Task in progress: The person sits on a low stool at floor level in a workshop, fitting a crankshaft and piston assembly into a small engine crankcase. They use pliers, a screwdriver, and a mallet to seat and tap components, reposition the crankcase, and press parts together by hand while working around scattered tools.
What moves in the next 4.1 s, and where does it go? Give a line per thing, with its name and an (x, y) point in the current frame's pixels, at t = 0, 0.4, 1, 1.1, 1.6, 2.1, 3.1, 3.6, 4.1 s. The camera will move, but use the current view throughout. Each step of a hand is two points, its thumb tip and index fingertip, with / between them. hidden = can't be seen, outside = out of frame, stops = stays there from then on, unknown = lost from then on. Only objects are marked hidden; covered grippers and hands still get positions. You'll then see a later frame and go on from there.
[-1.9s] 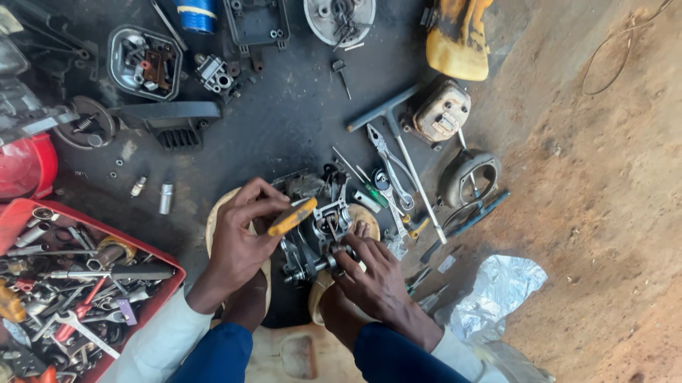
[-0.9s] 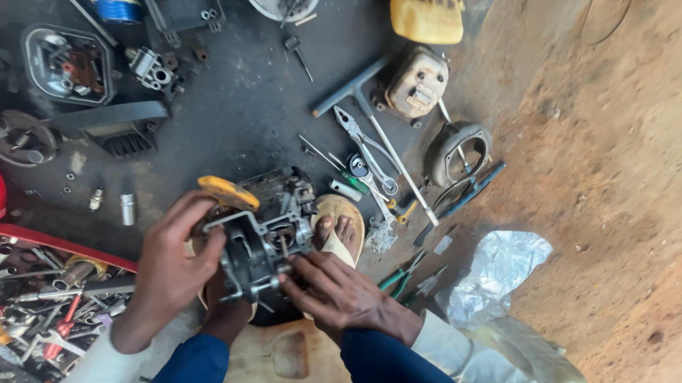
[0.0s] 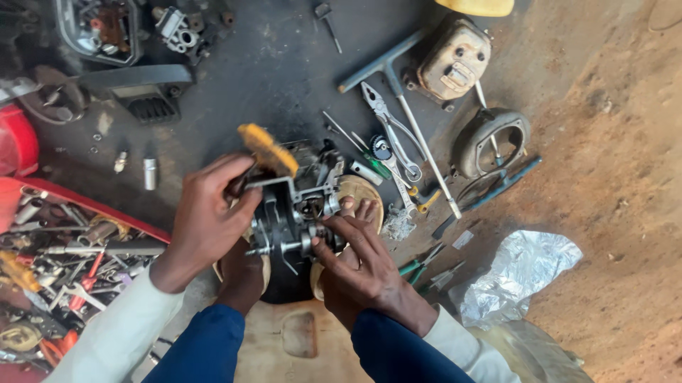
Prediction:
yellow T-handle driver: (269, 150) (287, 133) (353, 150) (364, 167) (356, 184) (351, 192) (359, 222) (365, 214) (367, 208)
small metal engine crankcase: (295, 197) (296, 191) (274, 166) stops
crankshaft and piston assembly: (300, 244) (310, 240) (321, 233) (325, 232) stops
silver combination pliers: (388, 120) (388, 120) (388, 120) (388, 120) (388, 120) (388, 120) (383, 248) (421, 251) (444, 255)
left hand: (255, 188)/(254, 162) (271, 172)/(275, 146) (330, 181)/(337, 164) (343, 192)/(350, 174) (322, 198)/(347, 184) (315, 205)/(340, 190) (320, 219)/(348, 205) (322, 208)/(354, 203) (320, 207)/(353, 199)
right hand: (331, 261)/(311, 242) (334, 256)/(328, 234) (336, 251)/(336, 219) (337, 252)/(340, 219) (372, 228)/(388, 199) (397, 179)/(415, 149) (404, 251)/(407, 245) (418, 261)/(428, 254) (420, 256)/(432, 257)

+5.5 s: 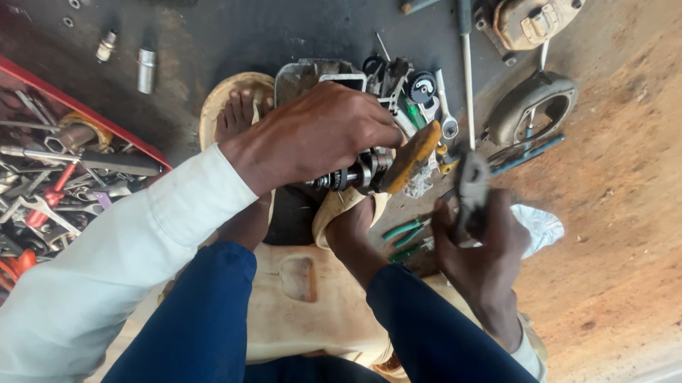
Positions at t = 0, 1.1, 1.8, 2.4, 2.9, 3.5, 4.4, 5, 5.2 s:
silver combination pliers: (470, 194) (447, 196) (477, 182) (600, 334) (448, 179) (641, 332) (474, 194) (644, 312) (444, 189)
left hand: (363, 142)/(401, 141) (367, 141)/(407, 145) (367, 136)/(391, 138) (365, 147)/(377, 141) (367, 144)/(385, 138) (368, 136)/(381, 137) (372, 136)/(377, 140) (372, 138)/(379, 139) (378, 133)/(386, 138)
right hand: (433, 211)/(461, 213) (412, 203)/(437, 192) (443, 207)/(467, 211) (431, 206)/(457, 203) (433, 210)/(455, 196) (447, 203)/(473, 170) (445, 181)/(458, 150) (428, 205)/(454, 190) (423, 199)/(442, 178)

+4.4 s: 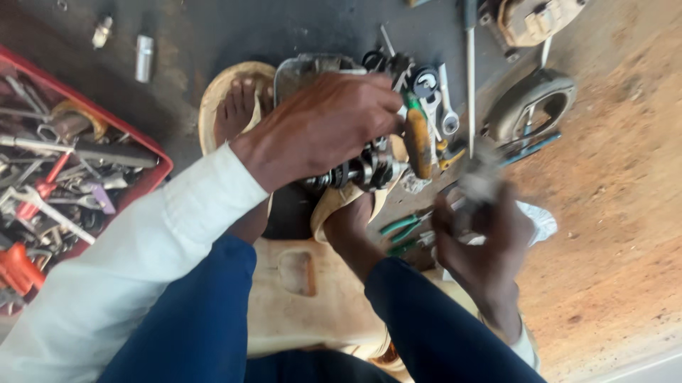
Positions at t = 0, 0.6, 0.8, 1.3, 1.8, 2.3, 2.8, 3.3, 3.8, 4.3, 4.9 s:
yellow T-handle driver: (419, 143) (422, 145) (423, 145) (422, 142) (416, 131) (418, 136) (423, 143) (421, 143) (422, 145) (425, 131) (293, 21)
silver combination pliers: (476, 189) (643, 305) (448, 184) (452, 179) (439, 162) (448, 182) (498, 216) (586, 230) (598, 251) (496, 117) (446, 57)
left hand: (376, 130)/(381, 134) (376, 131)/(383, 133) (382, 127)/(390, 132) (379, 127)/(385, 132) (378, 120)/(384, 128) (376, 128)/(379, 134) (371, 130)/(379, 134) (376, 128)/(381, 134) (379, 124)/(382, 133) (373, 123)/(396, 121) (308, 81)/(315, 78)
right hand: (447, 176)/(459, 145) (430, 199)/(457, 185) (425, 194)/(445, 173) (377, 174)/(395, 169) (404, 175)/(427, 154) (373, 156)/(359, 146) (359, 154)/(350, 150) (372, 156)/(352, 148) (372, 152)/(353, 143) (441, 171)/(473, 166) (381, 175)/(406, 132)

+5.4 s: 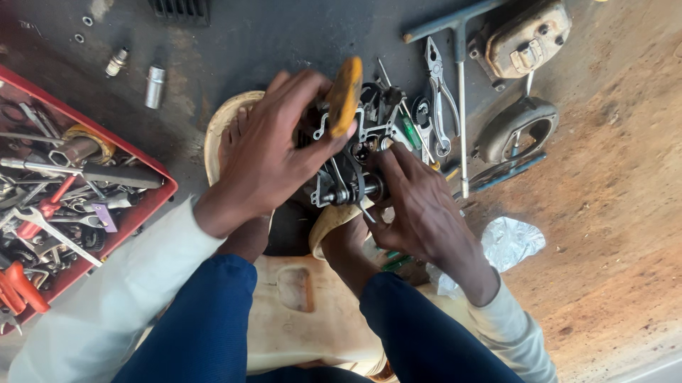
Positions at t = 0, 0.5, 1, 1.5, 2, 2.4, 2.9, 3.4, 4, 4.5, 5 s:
yellow T-handle driver: (344, 98) (380, 132) (369, 153) (369, 151) (380, 124) (391, 136) (397, 157) (399, 157) (392, 170) (397, 167) (381, 168)
small metal engine crankcase: (343, 144) (339, 172) (335, 179) (342, 182) (350, 170) (347, 178) (349, 184) (351, 183) (347, 191) (346, 186) (344, 194)
crankshaft and piston assembly: (362, 188) (361, 216) (354, 227) (350, 223) (346, 232) (341, 239) (344, 245) (344, 246) (347, 252) (348, 250) (349, 258)
left hand: (357, 128)/(343, 94) (375, 146)/(365, 123) (363, 166)/(360, 133) (363, 163)/(360, 133) (394, 168)/(367, 126) (401, 180)/(369, 139) (396, 193)/(384, 146) (398, 197)/(382, 152) (395, 203)/(385, 155) (395, 201)/(386, 152) (394, 198)/(381, 165)
right hand: (372, 217)/(378, 173) (360, 220)/(368, 201) (352, 233)/(366, 210) (353, 232)/(365, 203) (345, 241)/(359, 214) (338, 251)/(355, 225) (340, 252)/(343, 233) (343, 254)/(340, 234) (345, 260)/(343, 240) (344, 258)/(340, 240) (363, 251)/(368, 234)

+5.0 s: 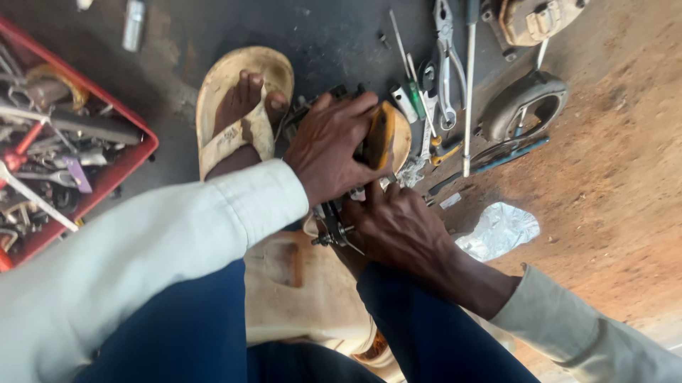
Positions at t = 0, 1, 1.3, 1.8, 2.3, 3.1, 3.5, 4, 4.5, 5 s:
yellow T-handle driver: (380, 136) (456, 74) (475, 20) (439, 63) (433, 94) (413, 110) (406, 116) (396, 126) (397, 121) (372, 118)
small metal engine crankcase: (339, 165) (373, 77) (375, 92) (350, 131) (349, 118) (347, 155) (341, 164) (334, 173) (332, 175) (318, 164)
crankshaft and piston assembly: (341, 232) (379, 164) (404, 126) (402, 162) (401, 166) (391, 181) (386, 188) (376, 193) (374, 190) (369, 173)
left hand: (393, 169)/(380, 132) (436, 124)/(425, 71) (474, 91)/(461, 16) (436, 118)/(413, 74) (446, 119)/(407, 101) (419, 128)/(396, 115) (408, 136)/(394, 114) (394, 146)/(389, 110) (389, 140)/(382, 116) (367, 134)/(371, 107)
right hand: (356, 225)/(363, 209) (357, 170)/(364, 148) (392, 150)/(399, 121) (392, 175)/(382, 170) (374, 190)/(367, 180) (375, 193)/(380, 182) (381, 202)/(378, 183) (382, 211)/(377, 191) (373, 212)/(374, 171) (366, 198)/(368, 169)

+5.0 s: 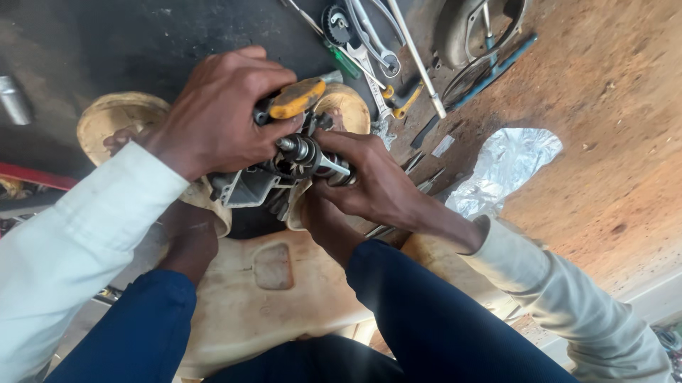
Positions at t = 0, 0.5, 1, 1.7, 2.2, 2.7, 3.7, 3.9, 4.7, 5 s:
yellow T-handle driver: (295, 99) (268, 58) (337, 76) (369, 57) (341, 65) (346, 67) (350, 63) (353, 61) (347, 35) (324, 121)
small metal engine crankcase: (256, 170) (255, 157) (274, 152) (277, 131) (255, 134) (257, 100) (260, 97) (261, 95) (248, 112) (222, 80)
crankshaft and piston assembly: (314, 160) (297, 178) (333, 152) (330, 157) (322, 155) (306, 158) (309, 157) (309, 157) (332, 155) (313, 172)
left hand: (295, 119)/(291, 87) (287, 72)/(269, 72) (331, 93)/(330, 49) (362, 78)/(358, 40) (337, 90)/(334, 51) (342, 88)/(330, 60) (345, 83)/(341, 40) (345, 85)/(341, 39) (369, 60)/(348, 26) (322, 149)/(313, 108)
right hand: (321, 186)/(312, 156) (311, 201)/(294, 174) (330, 182)/(333, 152) (316, 175)/(315, 160) (317, 176)/(305, 161) (289, 187)/(289, 173) (302, 197)/(303, 188) (303, 192)/(302, 182) (322, 189)/(315, 144) (296, 207)/(290, 159)

